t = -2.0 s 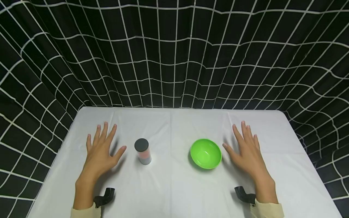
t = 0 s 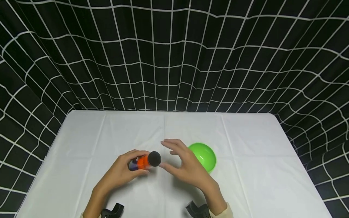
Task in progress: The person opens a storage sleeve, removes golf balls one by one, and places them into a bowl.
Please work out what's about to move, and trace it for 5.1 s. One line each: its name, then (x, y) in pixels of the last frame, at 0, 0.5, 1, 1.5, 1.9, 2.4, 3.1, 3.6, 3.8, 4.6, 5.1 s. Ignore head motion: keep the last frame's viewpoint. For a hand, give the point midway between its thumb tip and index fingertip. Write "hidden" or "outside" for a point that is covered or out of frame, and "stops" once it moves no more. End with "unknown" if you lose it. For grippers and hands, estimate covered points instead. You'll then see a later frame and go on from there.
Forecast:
clear plastic tube: (142, 163) (142, 165) (144, 167) (142, 166) (143, 166) (134, 160) (130, 158) (134, 158) (133, 159) (133, 156) (132, 156)
black tube cap: (154, 159) (158, 162) (161, 167) (159, 165) (160, 166) (160, 159) (159, 167) stops
orange golf ball: (147, 160) (150, 163) (152, 166) (150, 165) (152, 165) (142, 157) (138, 155) (142, 155) (141, 156) (143, 156) (158, 153)
orange golf ball: (141, 163) (140, 166) (141, 168) (139, 167) (141, 167) (131, 161) (127, 159) (130, 159) (129, 159) (130, 156) (139, 156)
blue golf ball: (134, 165) (131, 168) (133, 170) (131, 169) (132, 170) (122, 165) (119, 164) (121, 163) (120, 163) (124, 159) (126, 157)
left hand: (159, 159) (159, 161) (161, 164) (159, 162) (160, 162) (151, 155) (147, 153) (148, 153) (148, 155) (146, 152) (149, 153)
right hand: (169, 151) (165, 159) (168, 165) (167, 161) (167, 162) (167, 155) (166, 163) (165, 158) (167, 151) (162, 152) (167, 149)

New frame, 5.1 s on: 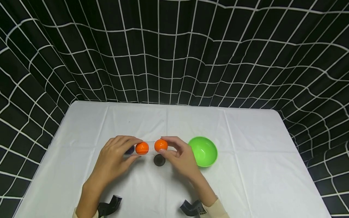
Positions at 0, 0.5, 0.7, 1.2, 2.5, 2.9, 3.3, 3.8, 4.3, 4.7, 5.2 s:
orange golf ball: (161, 146) (189, 142) (196, 143) (202, 147) (204, 158) stops
orange golf ball: (142, 148) (137, 150) (137, 150) (135, 150) (137, 149) (139, 149) (142, 149) (159, 151) (175, 143) (196, 142) (201, 144)
blue golf ball: (129, 149) (127, 154) (127, 154) (126, 155) hidden hidden (129, 146) (145, 149) (142, 148) (127, 152) (126, 152)
right hand: (170, 143) (192, 140) (199, 141) (205, 144) (175, 145) (169, 146) (168, 146) (168, 147) (182, 140) (200, 139) (204, 141)

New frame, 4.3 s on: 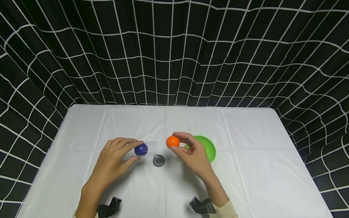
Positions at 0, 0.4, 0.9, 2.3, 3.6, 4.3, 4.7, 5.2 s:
orange golf ball: (173, 142) (194, 141) (199, 143) hidden (196, 146) stops
blue golf ball: (141, 149) (126, 153) (124, 153) (123, 146) (157, 150) (187, 146) (193, 148) (192, 155)
right hand: (180, 140) (197, 138) (202, 140) (182, 143) (167, 146) (192, 143) (198, 146) (199, 142)

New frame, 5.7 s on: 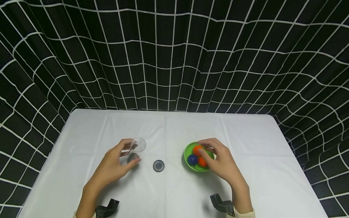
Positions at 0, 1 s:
right hand: (204, 144) (211, 140)

